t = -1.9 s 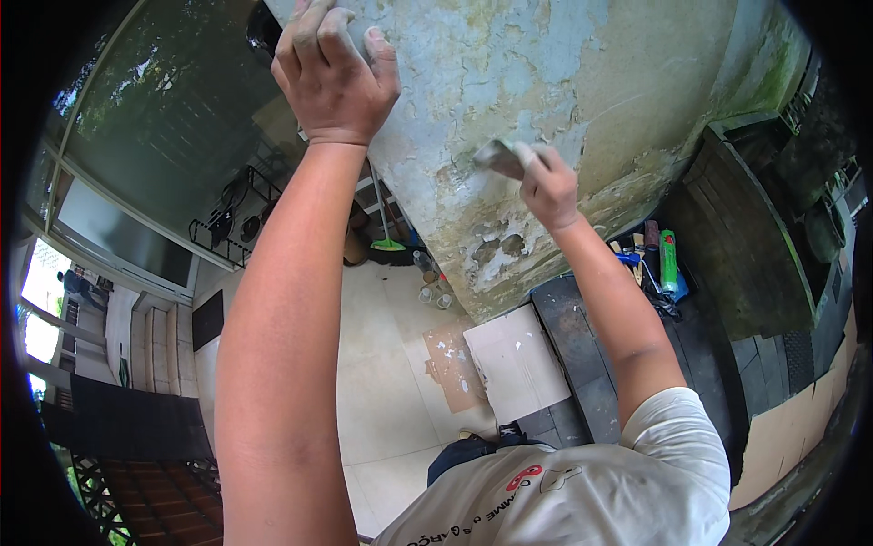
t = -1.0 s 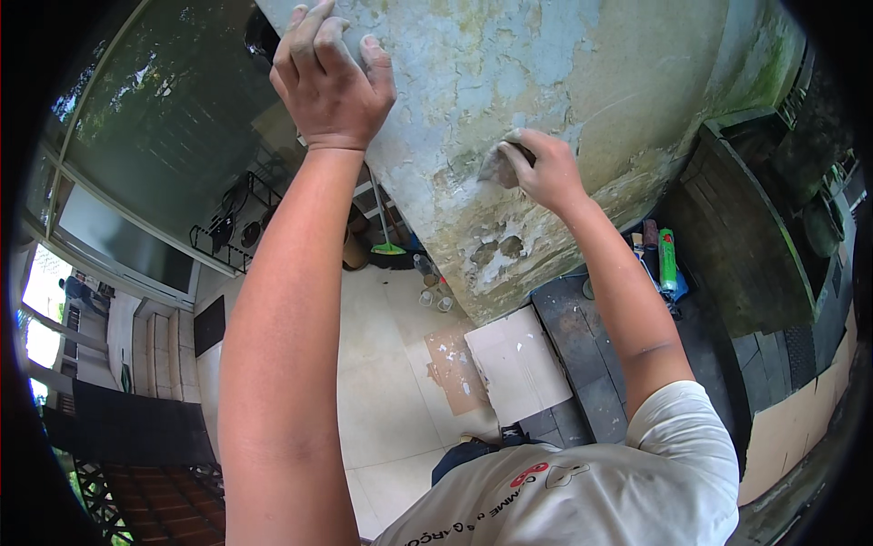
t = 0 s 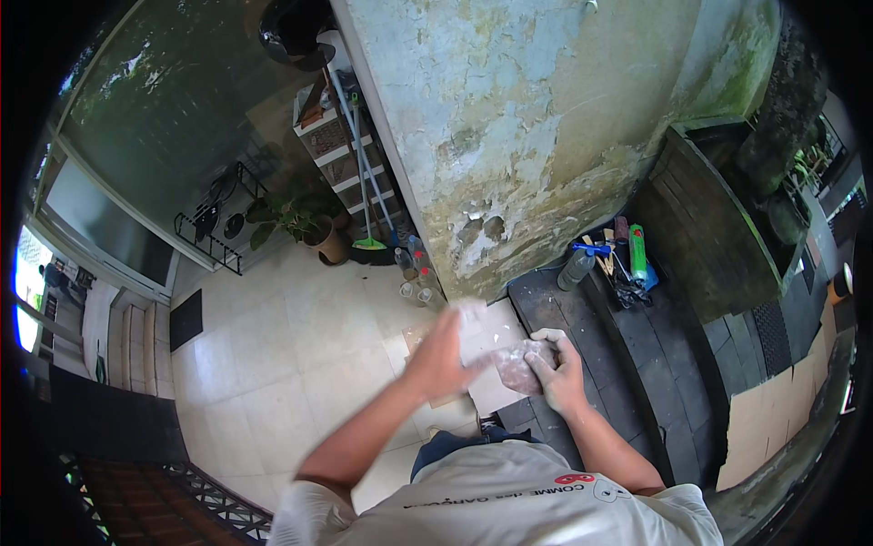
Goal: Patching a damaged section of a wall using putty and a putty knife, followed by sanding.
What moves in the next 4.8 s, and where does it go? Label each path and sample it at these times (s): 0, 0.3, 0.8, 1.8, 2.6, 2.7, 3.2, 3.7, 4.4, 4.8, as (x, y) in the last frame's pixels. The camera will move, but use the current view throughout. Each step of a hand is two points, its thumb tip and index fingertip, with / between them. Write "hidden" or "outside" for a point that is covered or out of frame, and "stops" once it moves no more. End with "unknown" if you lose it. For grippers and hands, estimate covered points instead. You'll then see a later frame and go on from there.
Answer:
folded piece of sandpaper: (521, 367) (459, 424) (437, 441) (522, 234) (467, 215) (467, 217) (479, 303) (506, 319) (479, 225) (485, 231)
left hand: (495, 349)/(481, 317) (443, 416)/(443, 406) (417, 439)/(416, 422) (405, 382)/(383, 363) (408, 410)/(390, 397) (410, 411)/(394, 398) (462, 326)/(451, 307) (483, 318)/(482, 309) (391, 461)/(380, 464) (391, 475)/(385, 478)
right hand: (529, 355)/(533, 336) (460, 408)/(462, 384) (454, 441)/(430, 425) (524, 239)/(518, 229) (492, 226)/(480, 217) (493, 222)/(482, 215) (495, 295)/(488, 292) (526, 298)/(514, 296) (495, 224)/(487, 222) (496, 229)/(486, 226)

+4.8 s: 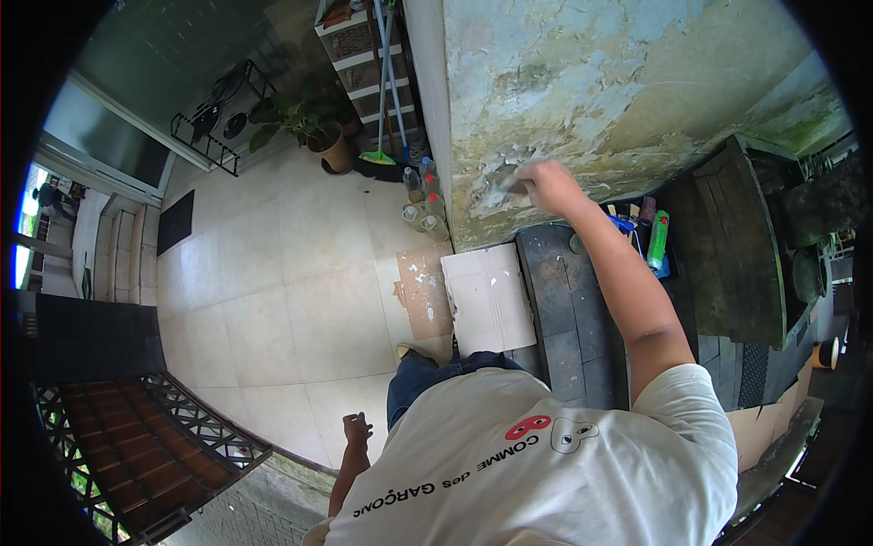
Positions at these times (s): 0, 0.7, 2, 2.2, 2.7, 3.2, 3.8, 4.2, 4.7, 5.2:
folded piece of sandpaper: (516, 180) (504, 166) (482, 162) (489, 199) (519, 197) (524, 180) (522, 202) (523, 211) (522, 185) (513, 265)
left hand: (363, 410)/(357, 412) (367, 404)/(364, 406) (416, 328)/(411, 325) (413, 359)/(408, 357) (393, 361)/(389, 360) (405, 361)/(399, 362) (398, 357)/(392, 357) (396, 353)/(391, 352) (401, 349)/(393, 348) (444, 330)/(435, 323)
right hand: (528, 181)/(518, 175) (522, 176)/(514, 167) (505, 175)/(498, 167) (508, 207)/(497, 199) (531, 205)/(525, 197) (540, 192)/(533, 186) (531, 208)/(526, 203) (525, 182)/(517, 190) (519, 162)/(516, 164) (509, 236)/(505, 247)

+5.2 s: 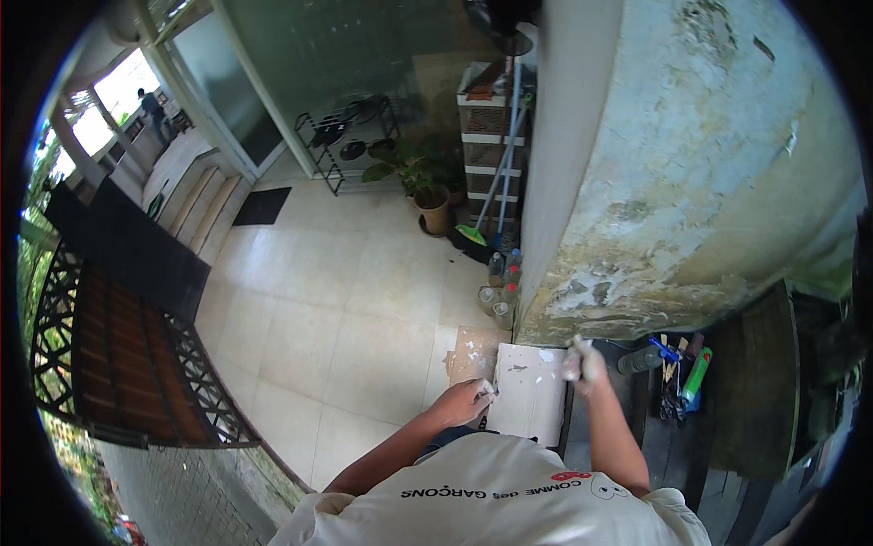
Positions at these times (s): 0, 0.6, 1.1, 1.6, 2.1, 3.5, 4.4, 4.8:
folded piece of sandpaper: (572, 363) (509, 391) (498, 382) (522, 378) (690, 101) (513, 352) (697, 15) (713, 48)
left hand: (495, 399)/(488, 392) (509, 378)/(508, 357) (512, 366)/(518, 346) (533, 364)/(541, 349) (447, 325)/(435, 305) (477, 342)/(480, 331) (397, 360)/(395, 359) (389, 369)/(383, 366)
right hand: (576, 337)/(569, 346) (516, 390)/(518, 382) (516, 379)/(507, 359) (535, 384)/(536, 368) (697, 143)/(694, 106) (511, 358)/(516, 345) (711, 35)/(711, 17) (709, 50)/(708, 45)

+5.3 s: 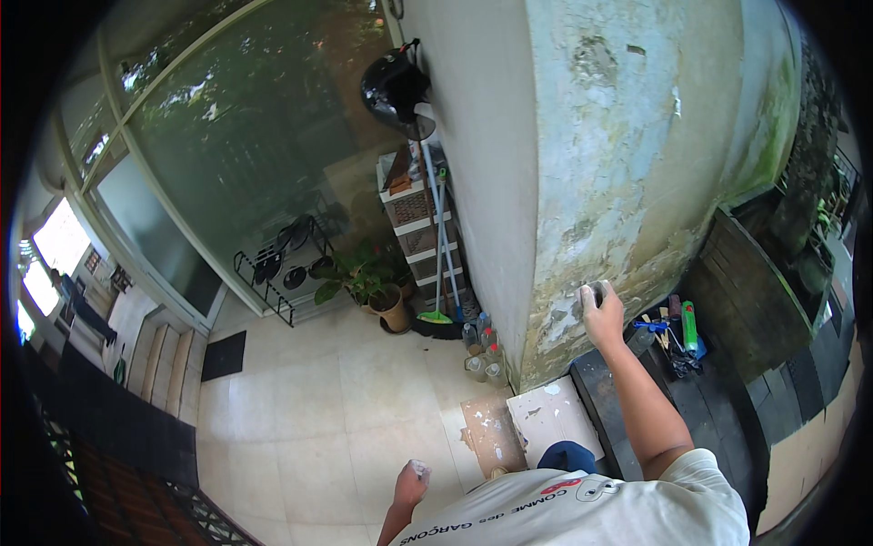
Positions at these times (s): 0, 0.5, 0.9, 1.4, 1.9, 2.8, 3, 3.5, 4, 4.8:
folded piece of sandpaper: (592, 296) (611, 328) (632, 375) (635, 329) (597, 320) (579, 240) (580, 237) (605, 240) (604, 236) (585, 250)
left hand: (429, 469)/(422, 468) (423, 455)/(416, 454) (423, 389)/(412, 384) (570, 98)/(561, 60) (614, 91)/(577, 43) (609, 102)/(573, 51) (581, 98)/(580, 55) (605, 105)/(574, 54) stops
right hand: (585, 283)/(591, 286) (605, 319)/(606, 327) (633, 361)/(625, 379) (642, 321)/(637, 315) (604, 306)/(597, 303) (559, 237)/(580, 233) (560, 236)/(580, 229) (586, 231)/(598, 230) (590, 228)/(595, 225) (576, 240)/(576, 240)

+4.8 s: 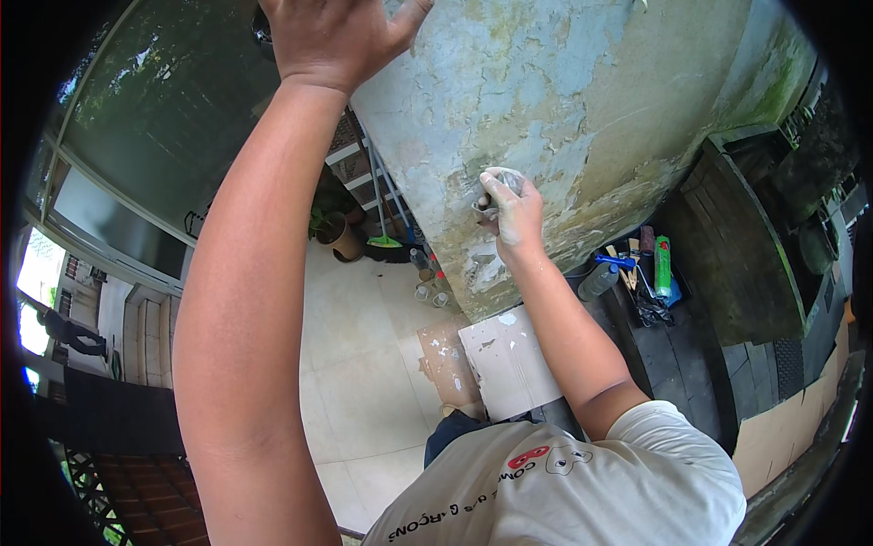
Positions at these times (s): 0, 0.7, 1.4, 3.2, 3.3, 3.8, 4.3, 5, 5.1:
folded piece of sandpaper: (499, 191) (497, 207) (499, 211) (520, 235) (523, 246) (555, 353) (604, 380) outside outside
left hand: outside outside outside outside outside (417, 7)/outside (385, 370)/(356, 362) (407, 403)/(394, 396) (403, 409)/(388, 402)
right hand: (484, 178)/(487, 177) (504, 177)/(503, 170) (500, 179)/(497, 184) (535, 232)/(534, 217) (539, 243)/(538, 232) (564, 346)/(557, 346) (609, 372)/(601, 371) (394, 9)/outside outside

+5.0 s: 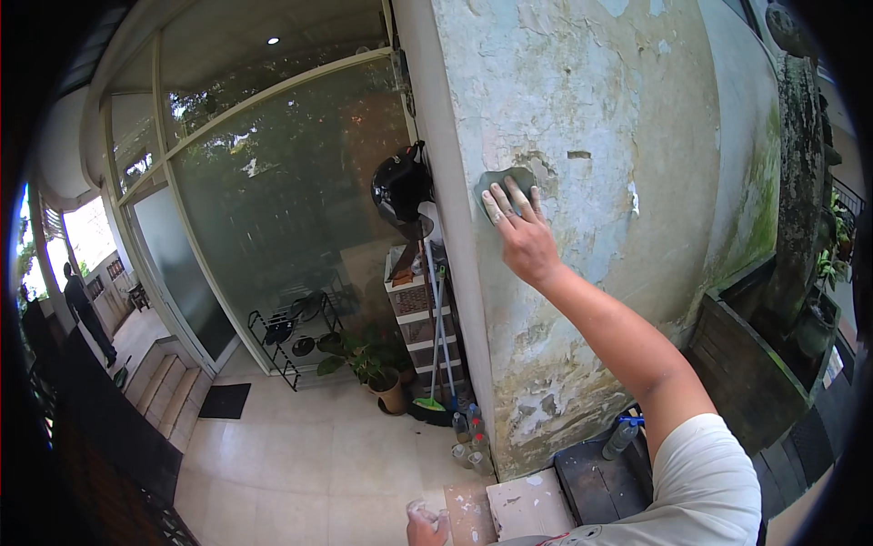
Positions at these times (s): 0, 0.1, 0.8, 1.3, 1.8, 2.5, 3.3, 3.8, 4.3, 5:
folded piece of sandpaper: (507, 192) (515, 175) (516, 157) (518, 169) (526, 148) (525, 156) (521, 181) (514, 166) stops
left hand: (441, 517)/(429, 511) (437, 521)/(423, 513) (446, 520)/(424, 507) (443, 534)/(421, 521) outside/(400, 543) outside (451, 533)/(432, 519) (443, 520)/(428, 508) (443, 524)/(435, 514) (426, 533)/(420, 525)
right hand: (510, 223)/(490, 190) (514, 211)/(494, 176) (514, 194)/(496, 160) (514, 199)/(498, 165) (522, 185)/(501, 147) (516, 189)/(505, 153) (510, 205)/(508, 183) (520, 178)/(521, 168) (510, 157)/(518, 155) (513, 155)/(516, 160)

